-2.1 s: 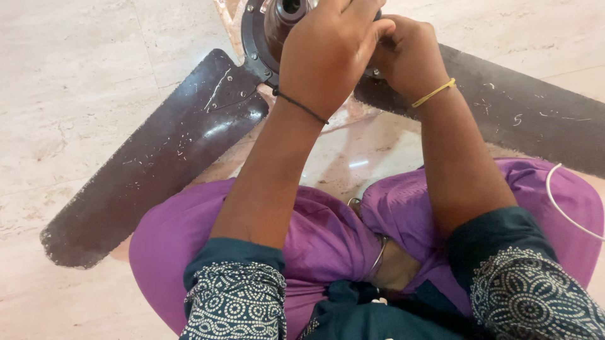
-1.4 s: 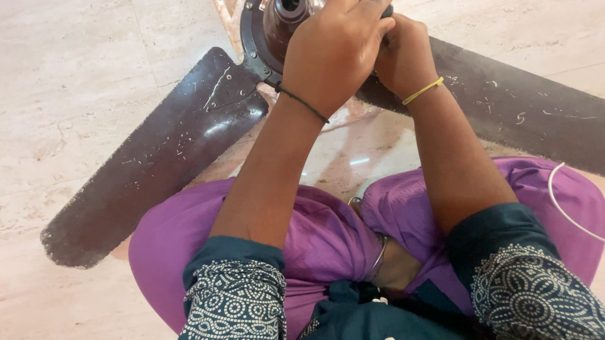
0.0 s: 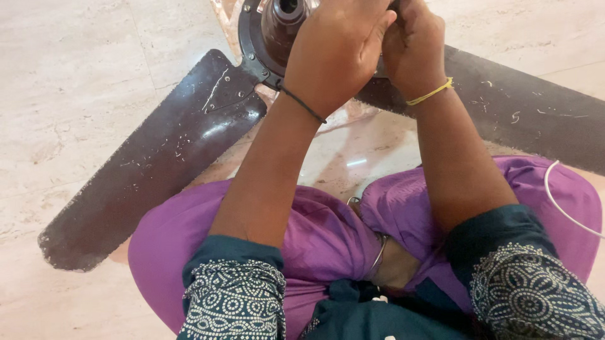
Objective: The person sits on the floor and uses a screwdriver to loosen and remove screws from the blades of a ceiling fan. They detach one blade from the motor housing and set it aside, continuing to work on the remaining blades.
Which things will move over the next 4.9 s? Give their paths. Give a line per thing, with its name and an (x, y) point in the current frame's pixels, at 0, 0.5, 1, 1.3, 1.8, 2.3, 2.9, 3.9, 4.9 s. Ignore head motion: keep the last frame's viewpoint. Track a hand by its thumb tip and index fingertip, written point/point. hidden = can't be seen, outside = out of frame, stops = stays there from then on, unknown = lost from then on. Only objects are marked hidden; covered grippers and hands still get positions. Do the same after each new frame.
black-handled screwdriver: (392, 8) (386, 25) (385, 20) (386, 20) (379, 23) hidden hidden (376, 20) (374, 22)
left hand: (387, 22)/(389, 6) (384, 27)/(387, 5) (382, 28)/(383, 7) (385, 31)/(380, 14) (378, 30)/(372, 23) (383, 32)/(391, 17) (386, 42)/(406, 9) (378, 30)/(375, 9) (376, 29)/(386, 1)
right hand: (391, 14)/(386, 6) (384, 29)/(380, 18) (383, 34)/(383, 27) (382, 33)/(382, 28) (379, 35)/(378, 24) (373, 29)/(380, 23) (373, 37)/(375, 15) (365, 37)/(363, 23) (371, 30)/(366, 19)

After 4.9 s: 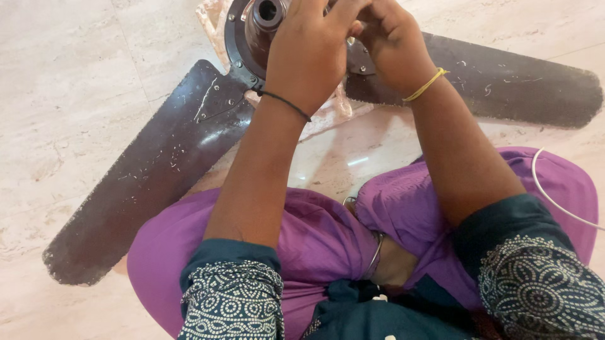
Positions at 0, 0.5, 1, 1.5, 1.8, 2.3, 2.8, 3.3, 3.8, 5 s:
black-handled screwdriver: (352, 19) (351, 20) (357, 39) (356, 14) (355, 10) (353, 12) (357, 16) hidden hidden hidden
left hand: (352, 28)/outside (376, 15)/(336, 15) (365, 7)/(337, 15) (375, 15)/(343, 5) (372, 9)/(358, 2) (367, 9)/(356, 3) (379, 24)/(353, 2) (369, 33)/(387, 9) (367, 39)/(364, 26) (352, 14)/(353, 7)
right hand: (350, 28)/(344, 17) (351, 54)/(351, 42) (351, 51)/(357, 39) (355, 39)/(356, 37) (359, 29)/(362, 29) (356, 24)/(361, 26) (351, 38)/(355, 13) (352, 33)/(358, 25) (346, 43)/(346, 16) (347, 51)/(350, 36)

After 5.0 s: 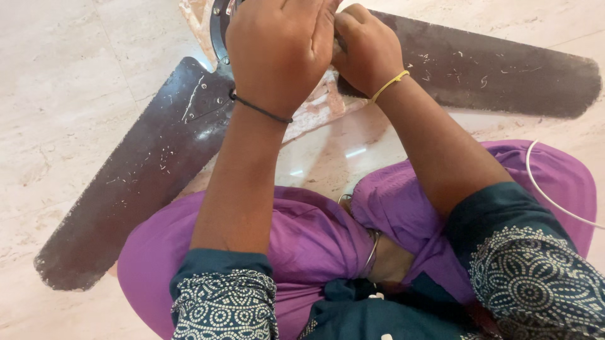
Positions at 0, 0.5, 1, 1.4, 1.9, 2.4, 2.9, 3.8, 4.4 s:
black-handled screwdriver: hidden hidden hidden hidden hidden hidden hidden (440, 59) (422, 94)
dark brown fan blade: (471, 67) (471, 67) (471, 67) (471, 67) (471, 67) (471, 67) (471, 67) (471, 67) (472, 81)
left hand: (325, 4)/outside (324, 3)/(318, 4) (326, 8)/(317, 13) outside/(301, 24) unknown
right hand: (331, 43)/(334, 27) (329, 42)/(337, 29) (329, 43)/(337, 31) (323, 57)/(332, 45) (306, 105)/(304, 100) (339, 86)/(343, 79) (505, 92)/(421, 104) (432, 52)/(433, 45) (413, 87)/(408, 80)

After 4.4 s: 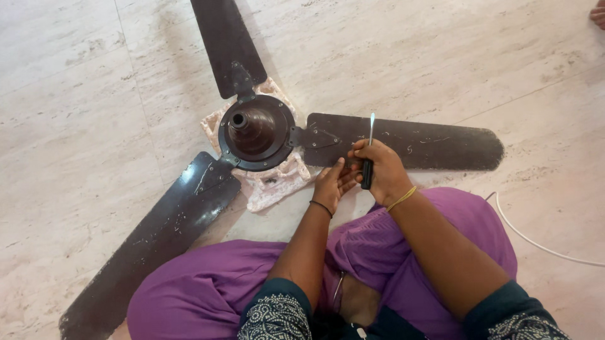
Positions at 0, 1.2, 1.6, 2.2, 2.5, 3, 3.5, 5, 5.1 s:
black-handled screwdriver: (369, 154) (355, 177) (366, 195) (416, 148) (418, 130) (391, 132) (385, 122) (351, 85) (354, 91)
dark brown fan blade: (402, 144) (373, 104) (351, 98) (359, 84) (358, 72) (348, 69) (341, 69) (304, 85) (304, 85)
left hand: (339, 160)/(346, 166) (351, 167)/(363, 167) (329, 164)/(343, 154) (364, 162)/(368, 154) (360, 154)/(364, 143) (371, 159)/(374, 157) (371, 162)/(372, 161) (312, 159)/(310, 153) (314, 158)/(310, 150)
right hand: (362, 150)/(358, 146) (341, 171)/(342, 181) (361, 173)/(348, 175) (399, 155)/(398, 134) (409, 137)/(407, 123) (381, 139)/(384, 143) (379, 131)/(382, 141) (358, 85)/(351, 82) (368, 95)/(360, 94)

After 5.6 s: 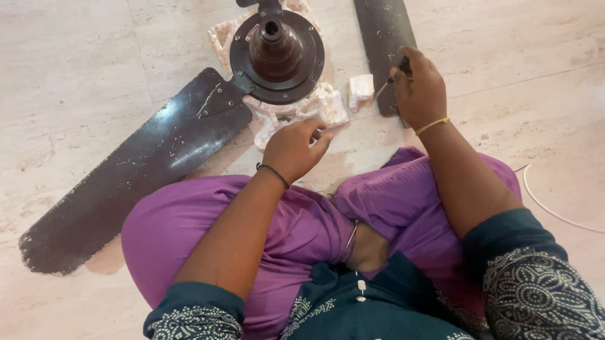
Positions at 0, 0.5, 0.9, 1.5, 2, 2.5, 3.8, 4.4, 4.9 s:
black-handled screwdriver: (394, 76) (370, 92) (369, 68) (354, 71) (365, 66) (362, 61) (300, 18) (301, 16) (293, 17)
small white foam block: (360, 90) (351, 92) (349, 58) (334, 65) (334, 80) (334, 80) hidden hidden hidden
left hand: (329, 139)/(323, 129) (329, 143)/(322, 135) (331, 169)/(319, 161) (342, 191)/(322, 146) (342, 190)/(324, 148) (332, 132)/(317, 136) (296, 97)/(284, 67) (298, 98)/(287, 68) (299, 100)/(289, 70)
right hand: (397, 68)/(403, 48) (354, 90)/(362, 99) (342, 66)/(361, 64) (332, 67)/(341, 71) (346, 65)/(349, 60) (347, 55)/(352, 39) (282, 15)/(307, 6) (280, 13)/(309, 1) (283, 16)/(297, 7)

